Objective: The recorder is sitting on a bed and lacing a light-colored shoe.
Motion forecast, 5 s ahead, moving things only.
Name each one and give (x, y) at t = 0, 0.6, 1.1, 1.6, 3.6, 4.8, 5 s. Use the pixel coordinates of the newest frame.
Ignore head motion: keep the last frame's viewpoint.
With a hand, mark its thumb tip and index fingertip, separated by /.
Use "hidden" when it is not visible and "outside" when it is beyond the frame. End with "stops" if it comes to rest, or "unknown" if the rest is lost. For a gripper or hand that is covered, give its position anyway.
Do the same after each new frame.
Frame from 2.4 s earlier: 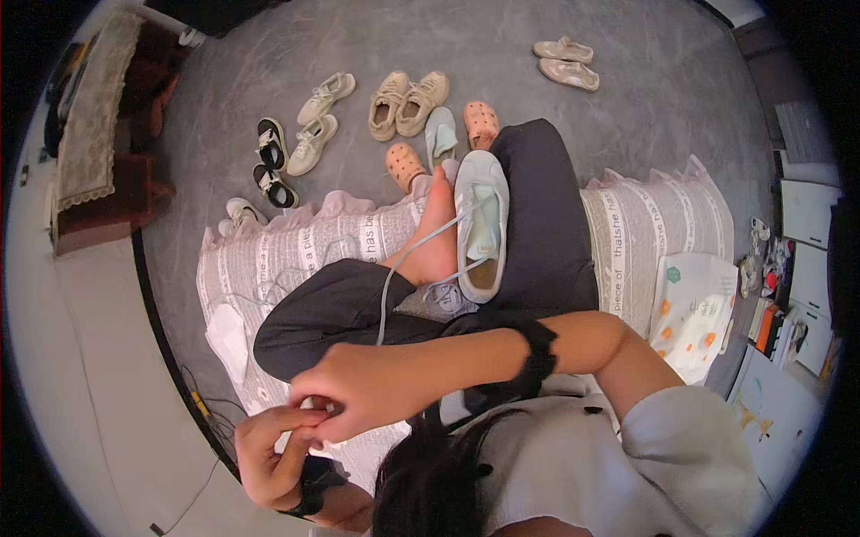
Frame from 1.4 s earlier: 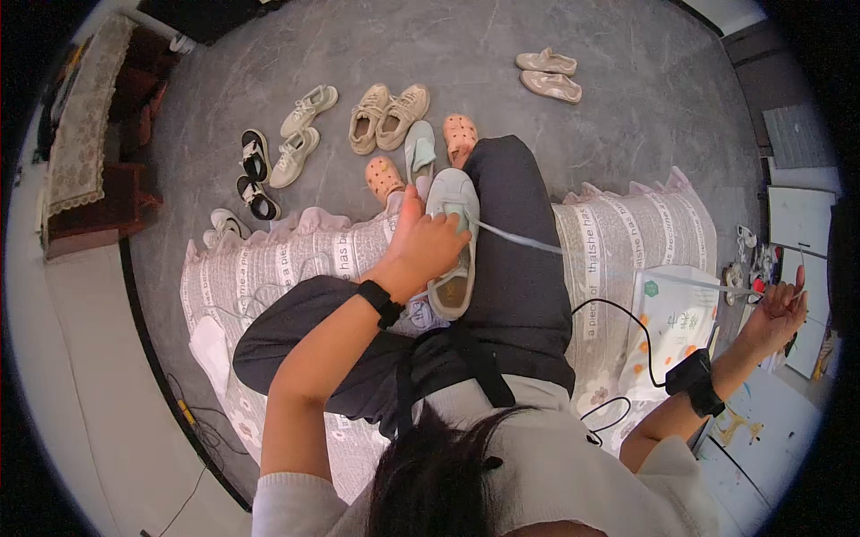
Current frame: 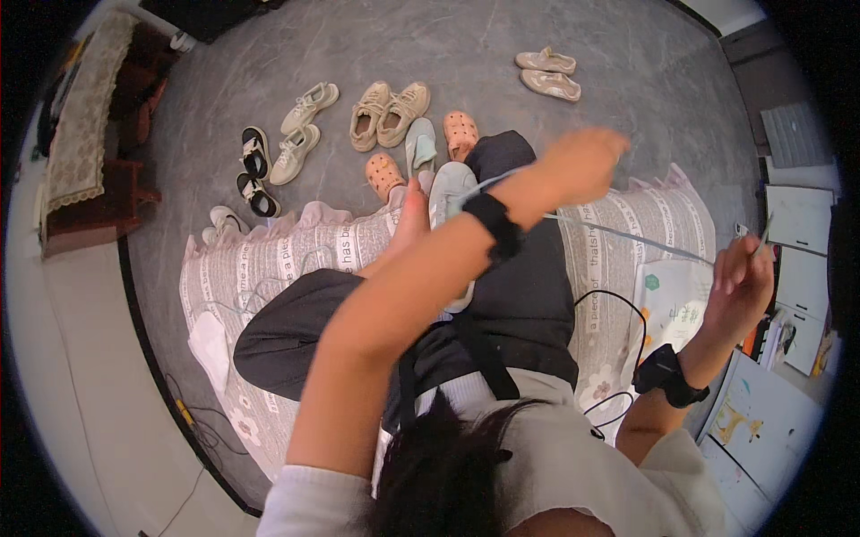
pale mint canvas shoe: (453, 215) (453, 215) (453, 215) (453, 215) (451, 238) stops
light blue shoelace: (605, 230) (542, 253) (429, 374) (533, 351) (528, 233) stops
left hand: (603, 170)/(621, 151) (558, 351)/(559, 342) (339, 376)/(338, 367) (435, 350)/(436, 343) (430, 207)/(427, 200) stops
right hand: (764, 263)/(747, 244) (726, 323)/(702, 326) (539, 378)/(520, 375) (642, 348)/(636, 337) (444, 204)/(448, 211) stops

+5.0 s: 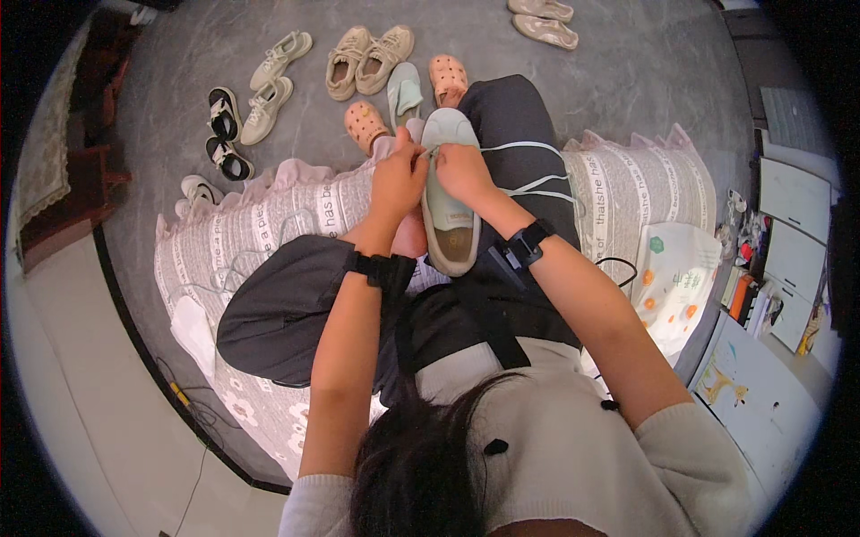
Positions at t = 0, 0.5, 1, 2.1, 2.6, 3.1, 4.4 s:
light blue shoelace: (536, 183) (537, 180) (500, 162) (357, 163) (359, 172) (390, 157) (381, 161)
left hand: (424, 157)/(421, 150) (435, 151)/(429, 152) (359, 128)/(363, 132) (108, 260)/(114, 251) (422, 134)/(477, 148) (269, 221)/(284, 221) (456, 174)/(460, 167)
right hand: (439, 158)/(441, 161) (442, 158)/(448, 161) (526, 175)/(516, 159) (491, 120)/(503, 122) (483, 108)/(502, 109) (480, 115)/(488, 115) (479, 157)/(487, 155)

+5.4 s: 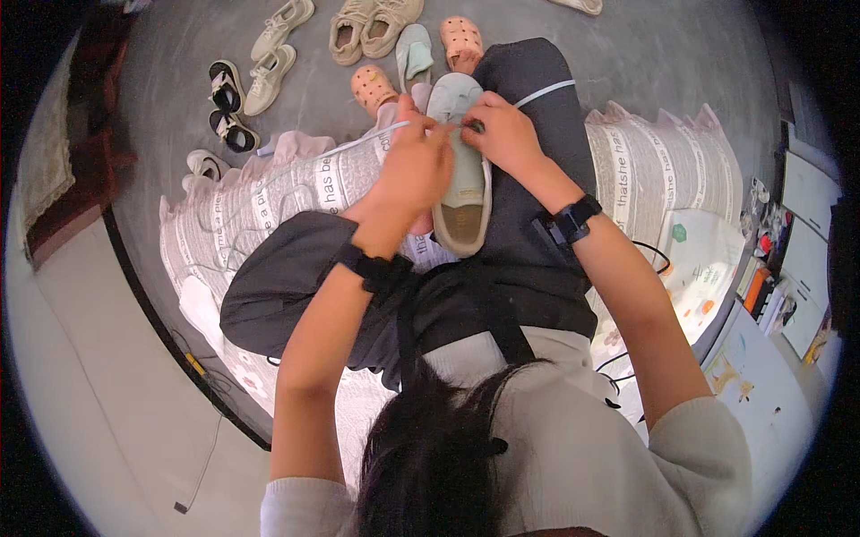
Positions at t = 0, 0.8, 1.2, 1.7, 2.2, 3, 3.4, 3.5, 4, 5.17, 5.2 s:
light blue shoelace: (392, 128) (515, 94) (516, 95) (518, 97) (481, 99) (476, 95) (471, 102) (469, 102) (457, 106) (526, 140) (529, 145)
left hand: (440, 142)/(445, 125) (436, 123)/(430, 116) (413, 138)/(429, 126) (437, 118)/(419, 122) (443, 125)/(418, 133) (418, 125)/(412, 119) (407, 139)/(405, 129) (415, 146)/(411, 132) (459, 200)/(465, 180) (450, 189)/(458, 166) (441, 176)/(449, 153)
right hand: (466, 132)/(468, 124) (450, 127)/(455, 118) (457, 135)/(458, 126) (465, 141)/(457, 129) (512, 88)/(501, 77) (508, 87)/(499, 77) (506, 93)/(500, 86) (508, 90)/(501, 84) (506, 88)/(500, 84) (601, 174)/(601, 167) (605, 183)/(605, 173)

